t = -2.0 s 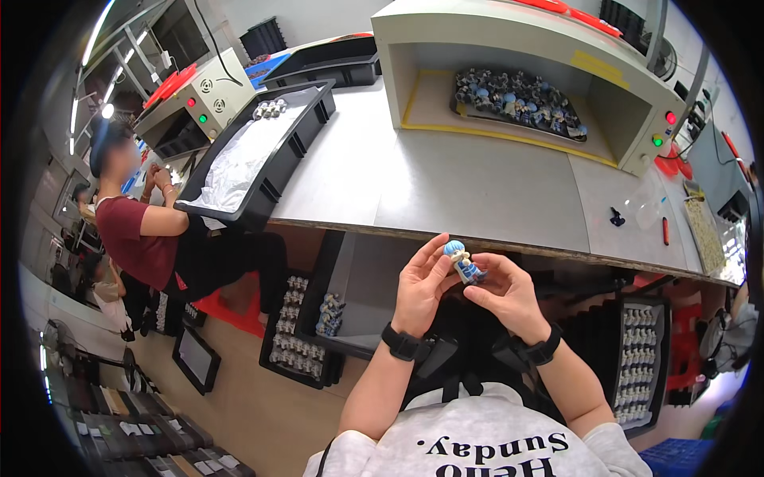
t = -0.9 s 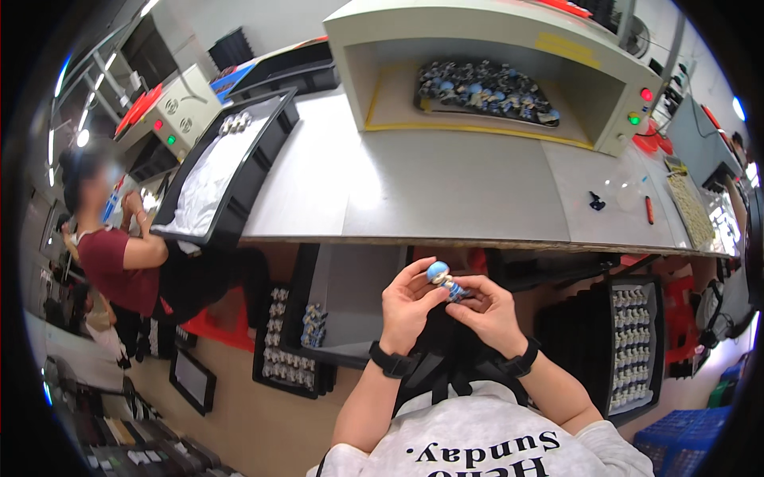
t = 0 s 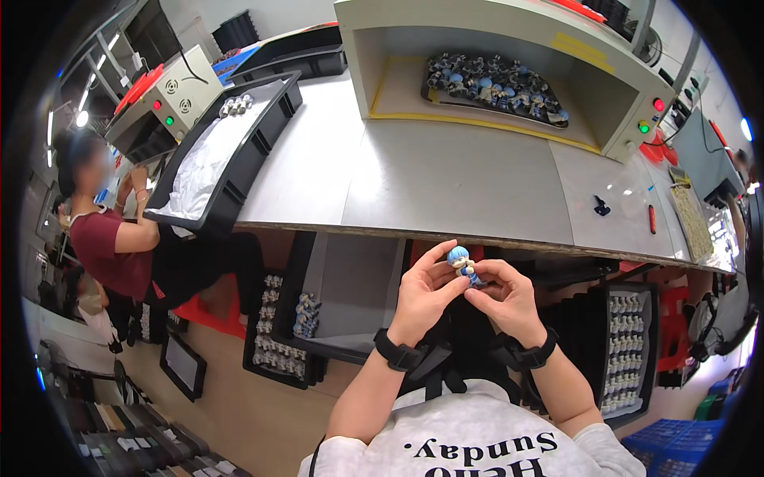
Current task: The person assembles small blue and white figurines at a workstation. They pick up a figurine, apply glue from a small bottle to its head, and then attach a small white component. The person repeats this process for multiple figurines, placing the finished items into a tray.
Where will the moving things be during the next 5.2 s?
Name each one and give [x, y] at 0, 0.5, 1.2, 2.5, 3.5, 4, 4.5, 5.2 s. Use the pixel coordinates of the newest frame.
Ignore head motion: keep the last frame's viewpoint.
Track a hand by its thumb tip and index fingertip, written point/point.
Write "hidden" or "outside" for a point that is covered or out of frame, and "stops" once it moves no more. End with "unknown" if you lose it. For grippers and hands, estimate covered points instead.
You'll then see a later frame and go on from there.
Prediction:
blue and white figurine: [463, 266] [467, 273] [473, 275] [486, 275] [475, 312] [478, 317] [476, 319] [462, 338]
left hand: [465, 280]/[456, 242] [470, 284]/[460, 248] [473, 284]/[466, 251] [475, 291]/[475, 255] [475, 314]/[474, 296] [486, 334]/[468, 306] [473, 336]/[465, 317] [448, 337]/[453, 329]
right hand: [469, 293]/[472, 266] [482, 284]/[486, 264] [478, 287]/[481, 272] [490, 288]/[495, 283] [482, 311]/[483, 309] [488, 322]/[489, 318] [479, 330]/[488, 315] [459, 351]/[472, 326]

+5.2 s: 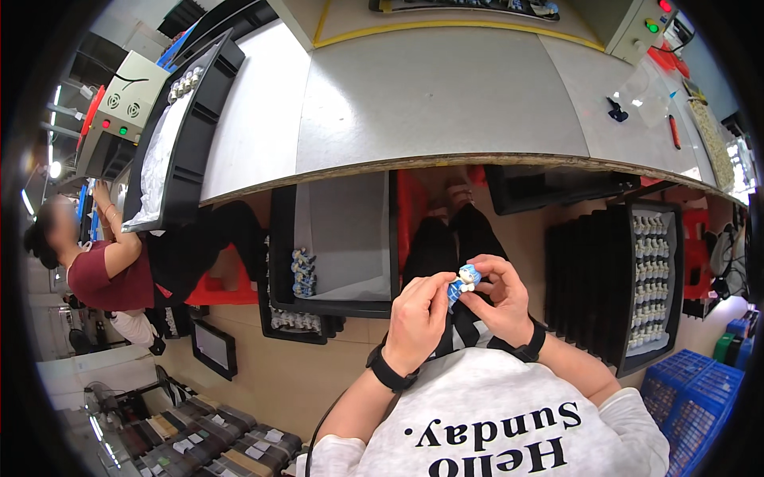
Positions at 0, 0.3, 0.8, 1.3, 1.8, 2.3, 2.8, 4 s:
blue and white figurine: [463, 283] [461, 281] [441, 272] [446, 251] [424, 265] [400, 285] [389, 284] [389, 285]
small glue bottle with blue nozzle: [653, 111] [653, 111] [653, 111] [652, 111] [555, 191] [454, 269] [439, 271] [438, 270]
left hand: [445, 284]/[451, 273] [441, 284]/[448, 274] [424, 270]/[428, 263] [423, 257]/[431, 245] [402, 270]/[408, 257] [382, 292]/[385, 280] [374, 294]/[375, 283] [379, 298]/[366, 270]
right hand: [462, 297]/[473, 266] [466, 299]/[474, 265] [661, 181]/[678, 182] [643, 111]/[657, 122] [557, 207]/[544, 170] [465, 284]/[451, 260] [453, 284]/[439, 261] [455, 280]/[438, 261]

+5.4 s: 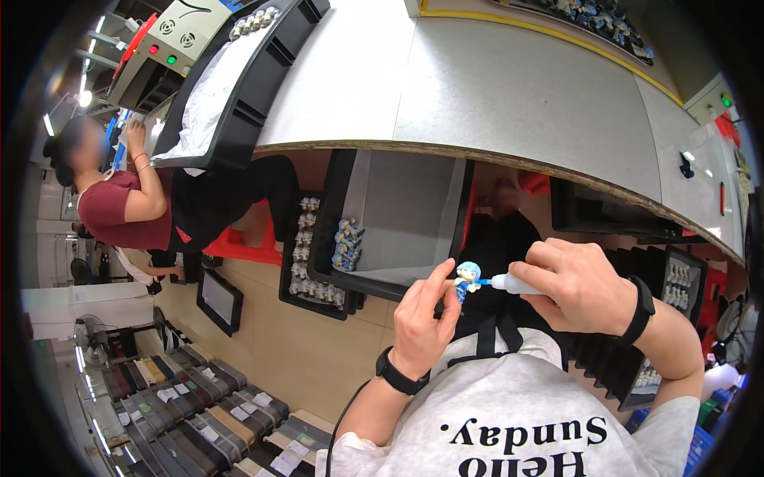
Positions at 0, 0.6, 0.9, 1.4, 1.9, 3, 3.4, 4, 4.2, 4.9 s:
blue and white figurine: [467, 280] [463, 280] [461, 276] [502, 282] [519, 286] [517, 294] [517, 299] [515, 307] [513, 310] [512, 314]
small glue bottle with blue nozzle: [517, 283] [609, 236] [719, 177] [715, 185] stops
left hand: [450, 291]/[449, 261] [445, 289]/[441, 260] [440, 282]/[440, 257] [482, 288]/[492, 265] [499, 294]/[508, 278] [501, 303]/[511, 289] [505, 309]/[512, 295] [506, 318]/[513, 306] [503, 320]/[513, 307] [496, 324]/[511, 313]
right hand: [538, 294]/[524, 273] [602, 251]/[604, 219] [700, 178]/[707, 171] [709, 180]/[715, 183] [530, 303]/[542, 287] [520, 304]/[531, 293] [520, 310]/[532, 298] [518, 318]/[529, 306] [517, 321]/[528, 309] [516, 324]/[528, 315]

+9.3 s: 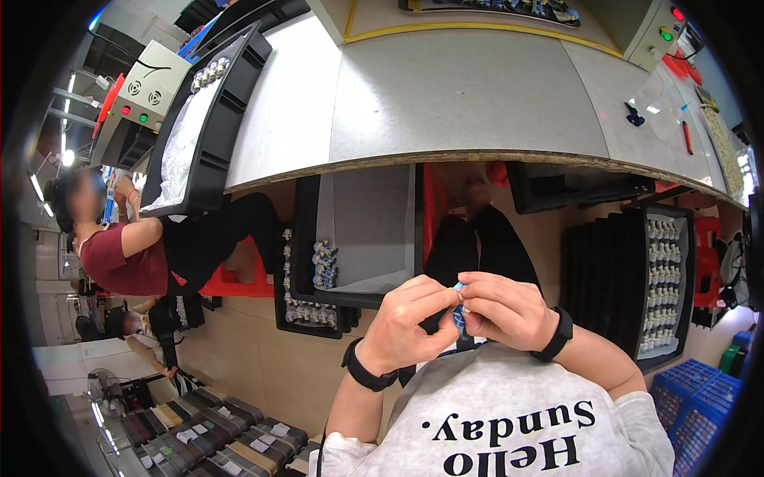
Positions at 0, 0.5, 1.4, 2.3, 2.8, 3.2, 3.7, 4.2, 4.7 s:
blue and white figurine: [458, 303] [461, 288] [464, 264] [460, 260] [459, 259] [463, 256] stops

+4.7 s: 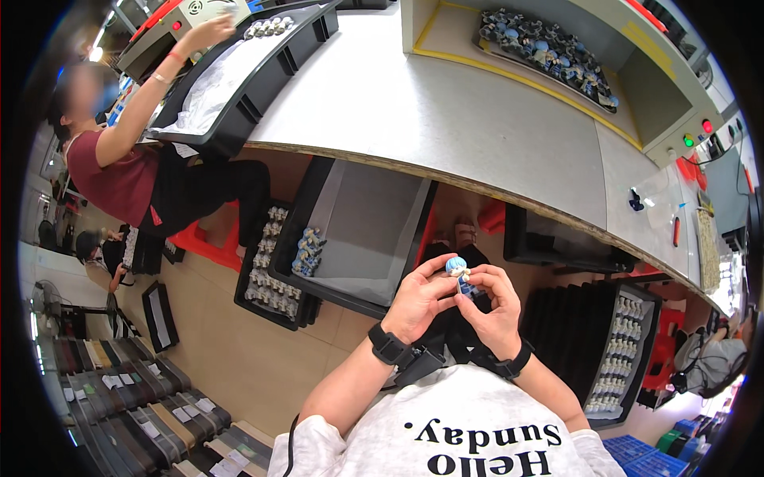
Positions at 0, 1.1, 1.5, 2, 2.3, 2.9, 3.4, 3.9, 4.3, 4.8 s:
blue and white figurine: [461, 275] [460, 273] [461, 275] [458, 273] [457, 273] [452, 271] [437, 269] [434, 270] [362, 221] hidden
left hand: [451, 277]/[455, 257] [452, 275]/[455, 251] [454, 278]/[457, 250] [443, 269]/[454, 254] [444, 271]/[453, 256] [443, 276]/[445, 254] [430, 275]/[425, 262] [426, 273]/[426, 264] [366, 223]/[356, 215] [327, 224]/[316, 224]
right hand: [460, 296]/[469, 279] [462, 297]/[473, 276] [463, 297]/[470, 279] [461, 295]/[468, 277] [459, 295]/[465, 278] [461, 291]/[462, 277] [453, 282]/[451, 268] [449, 283]/[447, 273] [464, 282]/[466, 269] [502, 286]/[505, 276]

